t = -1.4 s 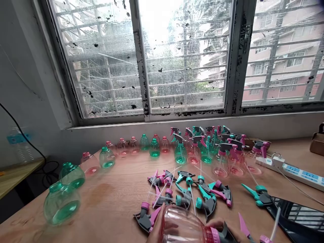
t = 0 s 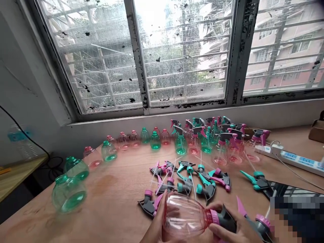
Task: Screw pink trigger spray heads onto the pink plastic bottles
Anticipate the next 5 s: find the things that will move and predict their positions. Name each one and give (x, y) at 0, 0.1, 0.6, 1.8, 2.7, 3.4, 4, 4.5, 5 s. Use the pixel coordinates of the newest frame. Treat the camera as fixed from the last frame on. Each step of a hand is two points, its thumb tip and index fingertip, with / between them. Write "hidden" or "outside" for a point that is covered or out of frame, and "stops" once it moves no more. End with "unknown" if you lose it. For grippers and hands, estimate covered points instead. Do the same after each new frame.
left hand: (176, 221)/(167, 189) (180, 236)/(164, 188) (184, 241)/(166, 188) (178, 239)/(169, 193) (172, 223)/(176, 196) (178, 241)/(170, 194) (178, 238)/(168, 192) (178, 240)/(167, 193) (176, 242)/(166, 193)
right hand: (210, 225)/(207, 216) (210, 224)/(207, 216) (210, 223)/(208, 214) (209, 219)/(209, 214) (210, 224)/(207, 212) (213, 219)/(210, 211) (210, 221)/(210, 214) stops

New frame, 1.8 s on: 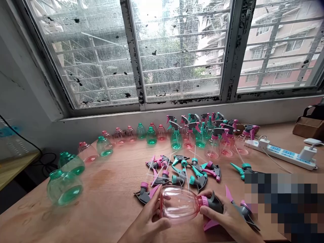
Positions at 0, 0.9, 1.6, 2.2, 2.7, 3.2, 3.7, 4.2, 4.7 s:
left hand: (171, 224)/(164, 185) (166, 210)/(170, 187) (171, 225)/(165, 186) (171, 223)/(163, 184) (171, 225)/(162, 185) (169, 227)/(161, 185) (171, 230)/(162, 185) (171, 226)/(162, 185) (171, 225)/(163, 184)
right hand: (199, 206)/(200, 202) (200, 210)/(198, 200) (203, 206)/(201, 199) (200, 208)/(200, 202) stops

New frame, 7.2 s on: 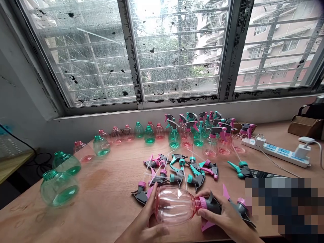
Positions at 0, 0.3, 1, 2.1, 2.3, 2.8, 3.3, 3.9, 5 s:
left hand: (167, 228)/(157, 186) (168, 225)/(158, 183) (169, 227)/(158, 183) (169, 229)/(158, 182) (167, 228)/(160, 185) (168, 231)/(159, 183) (169, 233)/(159, 183) (169, 232)/(160, 185) (164, 219)/(164, 184)

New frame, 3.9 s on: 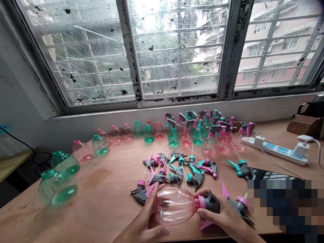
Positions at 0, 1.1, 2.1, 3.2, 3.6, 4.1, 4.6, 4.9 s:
left hand: (168, 230)/(159, 184) (163, 218)/(163, 183) (168, 225)/(160, 182) (166, 225)/(160, 183) (164, 225)/(157, 182) (163, 226)/(157, 183) (164, 225)/(158, 182) (162, 222)/(159, 185)

